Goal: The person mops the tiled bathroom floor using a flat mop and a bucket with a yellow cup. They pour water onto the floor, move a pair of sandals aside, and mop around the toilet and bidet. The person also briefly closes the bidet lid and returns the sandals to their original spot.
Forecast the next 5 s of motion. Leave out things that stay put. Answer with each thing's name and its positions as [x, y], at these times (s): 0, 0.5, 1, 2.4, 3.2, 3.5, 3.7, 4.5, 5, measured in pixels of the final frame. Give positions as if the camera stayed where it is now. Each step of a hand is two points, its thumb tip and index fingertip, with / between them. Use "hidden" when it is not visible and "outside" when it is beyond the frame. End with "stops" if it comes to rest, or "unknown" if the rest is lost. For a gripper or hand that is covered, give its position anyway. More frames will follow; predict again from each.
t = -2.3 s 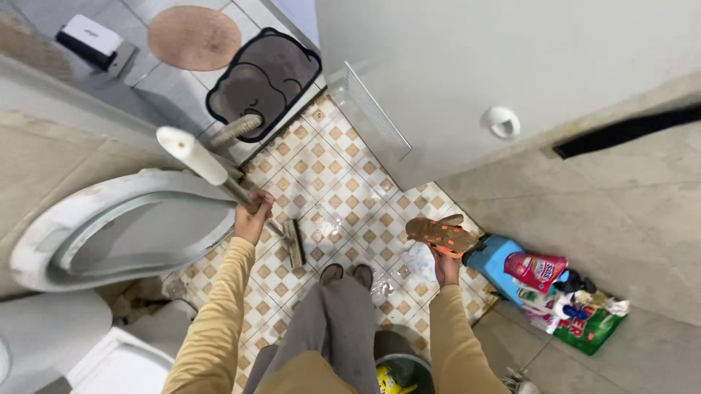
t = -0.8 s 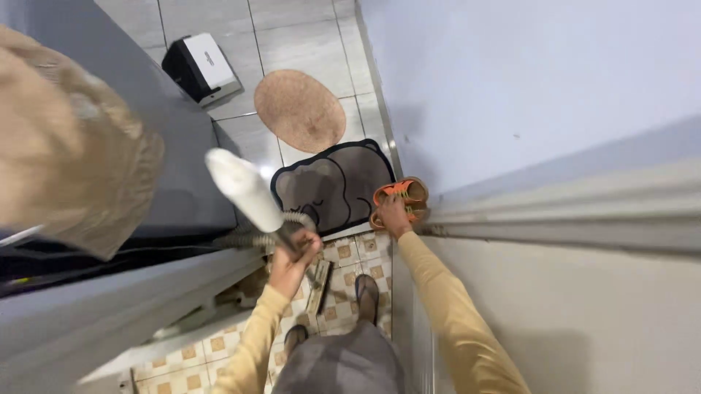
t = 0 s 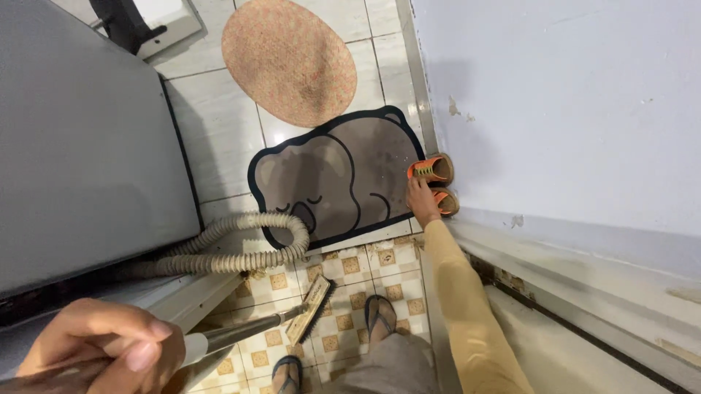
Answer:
long-handled floor brush with white grip: [197, 346] [127, 360] outside outside outside hidden hidden hidden hidden
grey bathroom door: [537, 350] [537, 350] [537, 350] hidden [285, 96] stops
left hand: [146, 356]/[160, 333] [172, 314]/[175, 306] outside outside outside outside outside outside outside
right hand: [412, 200]/[413, 190] [386, 248]/[387, 229] outside unknown

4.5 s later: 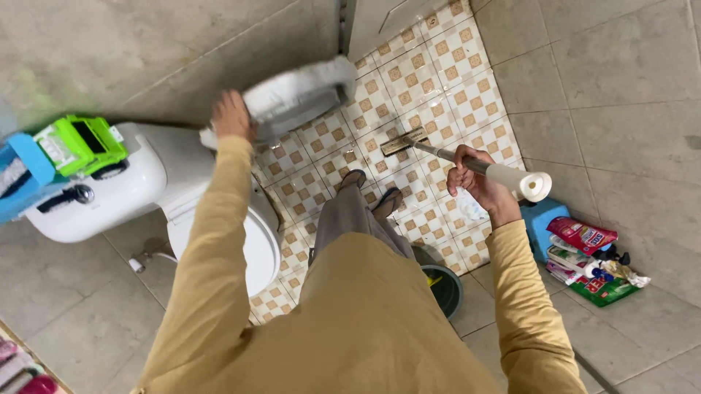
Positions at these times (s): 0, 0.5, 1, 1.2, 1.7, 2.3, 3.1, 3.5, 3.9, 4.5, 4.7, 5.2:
long-handled floor brush with white grip: [460, 160] [524, 184] [607, 221] [632, 225] [659, 203] [688, 175] [658, 274] [628, 305] [632, 311] [648, 311] [684, 306] [674, 205]
white and grey folding baby tub: [287, 101] [356, 125] [446, 126] [487, 113] [538, 77] [560, 49] [586, 130] [588, 170] [585, 163] [598, 160] stops
left hand: [254, 126]/[232, 93] [349, 138]/[360, 107] [460, 102]/[472, 95] [524, 91]/[531, 89] [583, 52]/[601, 47] [628, 11]/[647, 5] [690, 118]/[697, 113] [685, 164]/[680, 160] [683, 157]/[689, 155] outside [672, 171]/outside [584, 23]/[587, 16]
right hand: [472, 147]/[458, 162] [557, 170]/[534, 194] [630, 210]/[609, 233] [661, 212]/[635, 233] [681, 195]/[655, 212] outside/[686, 186] [675, 284]/[649, 298] [637, 317]/[617, 330] [638, 322]/[620, 335] [648, 320]/[638, 326] [691, 315]/[676, 313] [655, 214]/[654, 203]

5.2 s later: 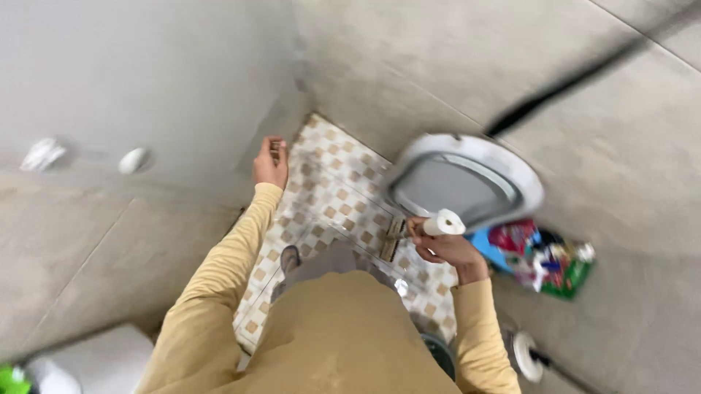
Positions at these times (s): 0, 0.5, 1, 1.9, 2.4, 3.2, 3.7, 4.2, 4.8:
long-handled floor brush with white grip: [418, 228] [292, 217] [213, 201] [206, 204] [289, 250] [268, 258] [241, 307] [204, 362] [209, 343]
grey bathroom door: [153, 93] [173, 94] [156, 65] [165, 109] [195, 169] stops
left hand: [282, 146]/[282, 141] [68, 159]/[79, 145] [38, 130]/[53, 117] [34, 146]/[43, 131] [96, 178]/[125, 172] [260, 280]/[266, 275] [260, 346]/[261, 335] outside outside/[244, 387]
right hand: [410, 241]/[404, 234] [285, 202]/[293, 211] [197, 189]/[214, 200] [194, 196]/[207, 207] [302, 266]/[306, 252] [277, 275]/[283, 266] [251, 305]/[258, 303] [206, 385]/[221, 353] [211, 354]/[220, 323]

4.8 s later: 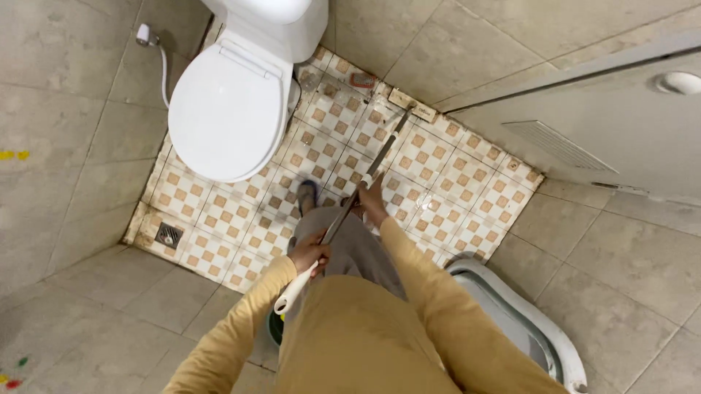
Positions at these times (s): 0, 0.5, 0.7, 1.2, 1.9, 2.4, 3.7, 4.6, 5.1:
long-handled floor brush with white grip: [367, 181] [313, 214] [322, 206] [341, 199] [249, 201] [281, 155] [255, 168] [227, 230] [235, 226]
small orange and white block: [363, 80] [363, 80] [363, 80] [363, 80] [363, 80] [363, 80] [346, 56] outside outside
left hand: [330, 253]/[330, 232] [278, 302]/[279, 273] [278, 293]/[287, 259] [301, 265]/[302, 238] [233, 212]/[235, 211] [261, 170]/[264, 172] [227, 181]/[248, 186] [198, 244]/[213, 253] [204, 238]/[224, 247]
right hand: [353, 183]/[377, 176] [310, 201]/[324, 197] [331, 190]/[333, 189] [347, 185]/[356, 178] [365, 136]/[380, 125] [376, 89]/[379, 75] [347, 70]/[356, 42] outside outside

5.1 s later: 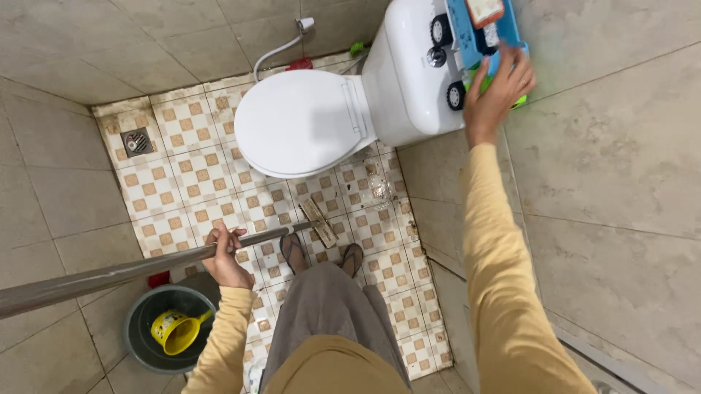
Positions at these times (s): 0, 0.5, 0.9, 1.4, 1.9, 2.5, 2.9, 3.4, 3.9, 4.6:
long-handled floor brush with white grip: [254, 239] [279, 215] [281, 219] [290, 201] [305, 195] [288, 207] [293, 210] [391, 240] [399, 302] [355, 328]
clear plastic cup: hidden hidden hidden [386, 172] [520, 85] [525, 19] [508, 36] hidden hidden hidden
left hand: [221, 226]/[228, 248] [215, 216]/[225, 233] [187, 219]/[201, 232] [231, 207]/[244, 219] [268, 178]/[271, 198] [262, 179]/[263, 203] [314, 187]/[316, 202] [389, 248]/[386, 241] [363, 283]/[375, 264] [333, 350]/[324, 362]
right hand: [483, 65]/[494, 52] [371, 175]/[372, 166] [363, 158]/[367, 156] [377, 175]/[393, 169] [498, 86]/[544, 81] [530, 47]/[565, 36] [396, 205]/[390, 200] [442, 262]/[420, 289] [406, 319]/[402, 298] [350, 308]/[353, 305]

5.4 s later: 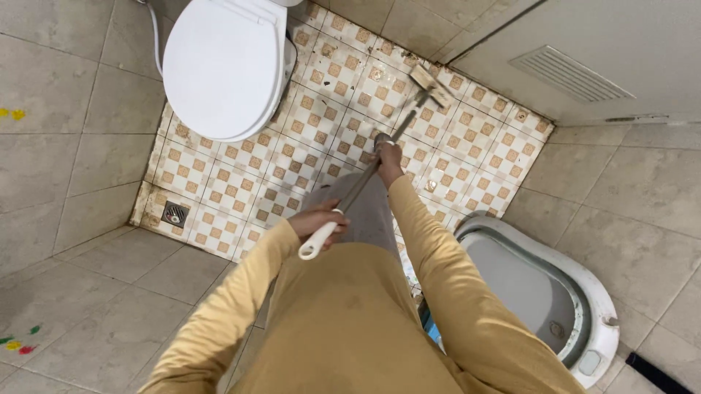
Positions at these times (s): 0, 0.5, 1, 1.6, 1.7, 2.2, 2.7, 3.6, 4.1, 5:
long-handled floor brush with white grip: [378, 159] [374, 141] [322, 141] [338, 108] [337, 107] [323, 127] [271, 199] [326, 117] [253, 174] [225, 236]
left hand: [348, 222]/[350, 210] [354, 185]/[353, 182] [311, 203]/[313, 188] [309, 157]/[323, 150] [290, 154]/[322, 148] [233, 220]/[290, 213] [136, 322]/[206, 312] [228, 186]/[273, 193] [111, 303]/[172, 293] outside/[140, 393]
right hand: [378, 142]/[383, 143] [375, 118]/[391, 116] [317, 127]/[332, 109] [354, 97]/[342, 92] [359, 107]/[340, 94] [339, 119]/[341, 113] [301, 180]/[300, 174] [349, 109]/[348, 106] [288, 161]/[286, 162] [262, 206]/[266, 201]

